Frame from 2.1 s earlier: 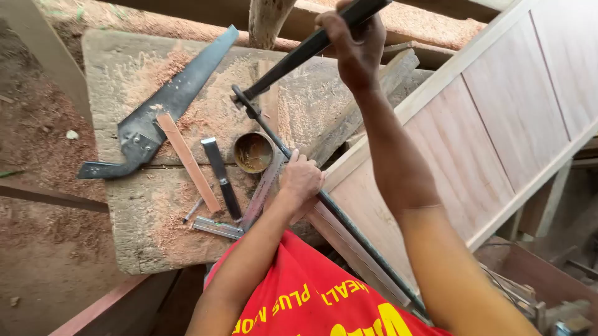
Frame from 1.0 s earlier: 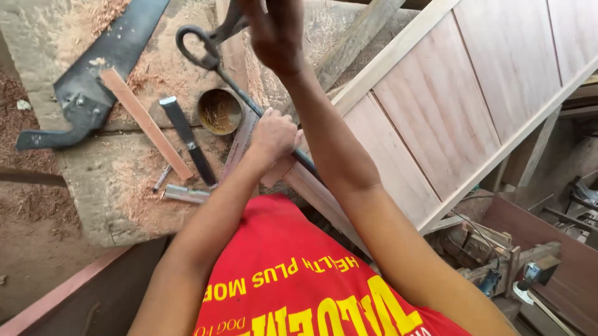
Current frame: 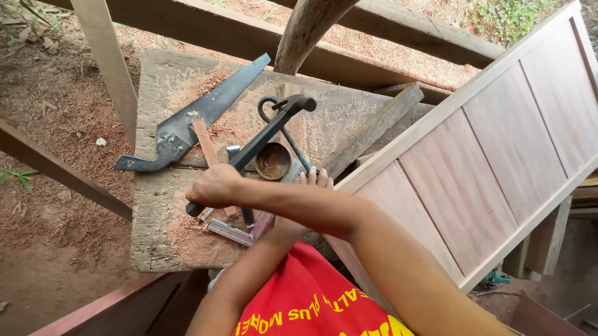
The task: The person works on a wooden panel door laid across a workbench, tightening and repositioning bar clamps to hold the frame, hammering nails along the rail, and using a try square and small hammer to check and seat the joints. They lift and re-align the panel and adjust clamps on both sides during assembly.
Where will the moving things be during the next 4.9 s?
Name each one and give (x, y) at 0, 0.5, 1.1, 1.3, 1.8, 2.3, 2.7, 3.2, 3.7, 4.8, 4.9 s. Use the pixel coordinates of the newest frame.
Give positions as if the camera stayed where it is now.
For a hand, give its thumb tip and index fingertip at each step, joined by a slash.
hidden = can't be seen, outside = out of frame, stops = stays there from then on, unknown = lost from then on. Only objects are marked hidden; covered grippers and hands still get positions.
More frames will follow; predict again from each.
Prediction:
black claw hammer: (257, 145) (244, 139) (253, 127) (344, 72) (333, 94) (463, 224) (435, 278) (421, 271) (420, 263) (411, 248) (409, 245)
long pipe clamp with ring handle: (299, 155) (309, 157) (354, 225) (337, 218) (362, 250) (337, 221) (344, 222) (356, 212) (360, 210) (359, 192) (359, 191)
left hand: (330, 202)/(331, 178) (339, 200)/(334, 180) (336, 194)/(341, 172) (337, 208)/(331, 185) (325, 197)/(326, 175) (287, 94)/(276, 94) (299, 87)/(274, 85) (294, 71)/(307, 85) (315, 85)/(305, 85) (361, 181)/(334, 154) (356, 180)/(334, 152)
right hand: (200, 195)/(203, 196) (192, 175)/(196, 176) (202, 187)/(201, 178) (351, 76)/(361, 72) (400, 96)/(381, 104) (545, 294)/(517, 270) outside/(464, 329) (423, 326)/(408, 308) (421, 318)/(404, 302) (376, 277)/(394, 271) (375, 274)/(394, 270)

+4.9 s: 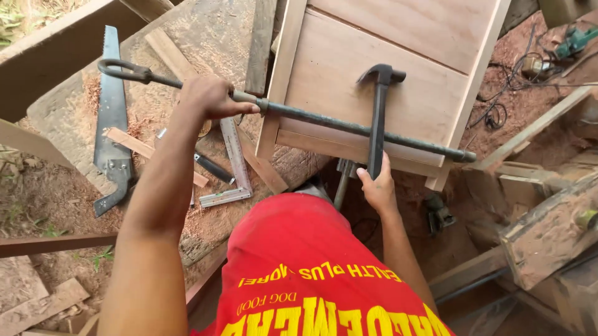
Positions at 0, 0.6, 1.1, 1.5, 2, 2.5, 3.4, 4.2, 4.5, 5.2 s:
black claw hammer: (378, 117) (378, 127) (380, 130) (383, 132) (382, 131) (382, 136) (472, 247) (442, 237) (445, 213) (437, 210)
long pipe clamp with ring handle: (290, 112) (311, 121) (320, 126) (317, 127) (314, 126) (324, 129) (313, 139) (339, 174) (265, 167) (132, 152)
left hand: (255, 118)/(221, 109) (167, 81)/(181, 88) (205, 92)/(206, 93) (200, 90)/(197, 95) (206, 93)/(200, 96) (232, 102)/(231, 103) (335, 153)/(323, 139) (301, 164)/(300, 165) (242, 175)/(230, 180) (136, 177)/(125, 186)
right hand: (361, 173)/(383, 152) (366, 163)/(365, 156) (369, 161)/(367, 159) (376, 161)/(375, 160) (369, 163)/(370, 162) (370, 161)/(371, 161) (444, 235)/(448, 244) (451, 224)/(446, 208) (457, 201)/(450, 188) (449, 199)/(440, 186)

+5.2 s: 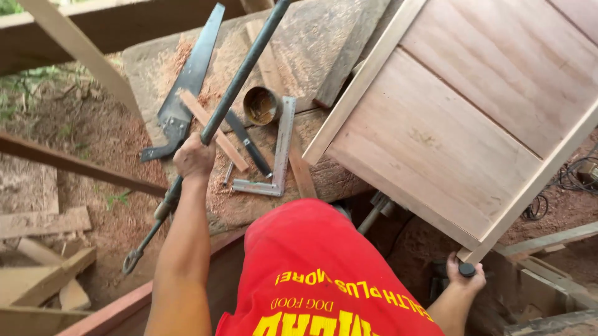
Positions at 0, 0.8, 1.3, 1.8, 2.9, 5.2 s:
black claw hammer: (466, 270) (458, 271) (452, 275) (467, 280) (438, 245) outside
long pipe clamp with ring handle: (220, 112) (203, 116) (219, 114) (195, 139) stops
wooden panel door: (481, 93) (481, 93) (481, 93) (522, 77) outside hidden
pipe clamp with bare pipe end: (376, 211) (376, 211) (376, 211) (375, 217) (342, 155) hidden
left hand: (217, 134)/(204, 139) (209, 131)/(194, 133) (219, 139)/(217, 137) (379, 240)/(371, 241) (337, 174)/(323, 169) unknown
right hand: (483, 263)/(477, 247) (471, 262)/(466, 249) (470, 265)/(462, 255) (487, 265)/(480, 257) (432, 226)/(423, 224) outside

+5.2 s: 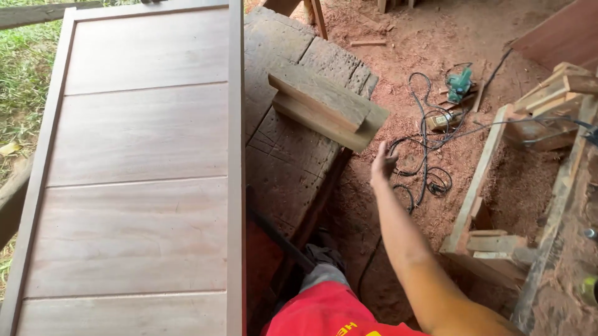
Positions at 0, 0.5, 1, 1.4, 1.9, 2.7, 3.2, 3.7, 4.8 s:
black claw hammer: (278, 240) (278, 240) (278, 240) (256, 260) (224, 328) outside outside outside outside
wooden panel door: hidden hidden (135, 194) (113, 224) (83, 198) outside outside outside outside
pipe clamp with bare pipe end: hidden hidden (150, 18) (83, 168) outside outside outside outside outside
stack of two wooden blocks: (325, 107) (325, 112) (286, 105) (138, 116) stops
right hand: (385, 138)/(400, 146) (352, 120)/(379, 140) (338, 125)/(336, 127) (280, 277)/(288, 256) (297, 285)/(304, 275) outside outside outside outside

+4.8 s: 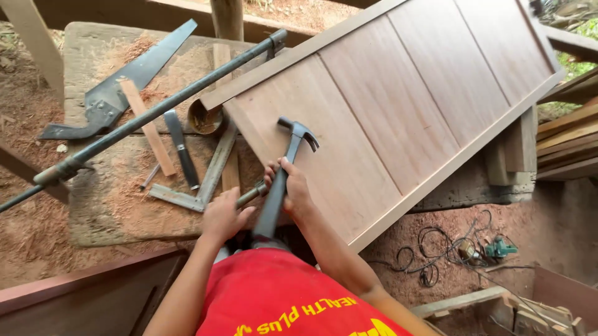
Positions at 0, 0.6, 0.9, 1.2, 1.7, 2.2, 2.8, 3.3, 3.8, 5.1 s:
black claw hammer: (284, 173) (248, 124) (257, 127) (241, 107) (300, 135) (358, 161) (362, 157) (363, 156) (362, 157) (356, 161)
wooden panel door: (402, 107) (394, 90) (397, 91) (400, 80) (395, 63) (398, 100) stops
pipe clamp with bare pipe end: (250, 195) (282, 170) (281, 171) (280, 173) (278, 175) (280, 184) stops
black-handled chisel: (181, 149) (181, 149) (181, 149) (181, 149) (181, 149) (215, 125) (234, 48) (290, 28) (299, 44) hidden
left hand: (252, 208)/(237, 193) (265, 193)/(265, 194) (267, 188)/(265, 191) (273, 190)/(273, 191) (263, 181)/(262, 177) (224, 156)/(235, 152) (254, 59)/(250, 50) (303, 48)/(297, 47) (306, 70)/(303, 62) unknown
right hand: (284, 156)/(278, 159) (261, 100)/(249, 108) (264, 106)/(256, 116) (261, 94)/(250, 102) (300, 126)/(293, 130) (352, 169)/(368, 161) (344, 170)/(371, 161) (345, 165)/(372, 158) (345, 166)/(371, 159) (352, 160)/(360, 151)

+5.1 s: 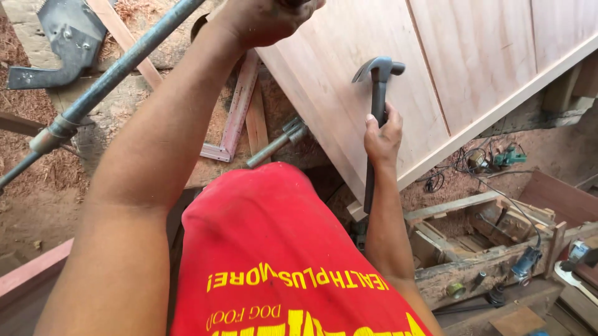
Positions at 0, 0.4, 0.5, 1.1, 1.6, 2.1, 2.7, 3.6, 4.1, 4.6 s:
black claw hammer: (377, 117) (415, 70) (422, 57) (334, 47) (330, 48) (326, 28) (320, 43) (327, 30) (339, 53) (389, 72)
right hand: (371, 114)/(384, 100) (396, 88)/(440, 47) (393, 78)/(450, 44) (338, 76)/(354, 22) (331, 75)/(346, 24) (326, 54)/outside (330, 75)/(342, 22) (339, 72)/(343, 18) (343, 79)/(366, 25) (380, 98)/(397, 84)

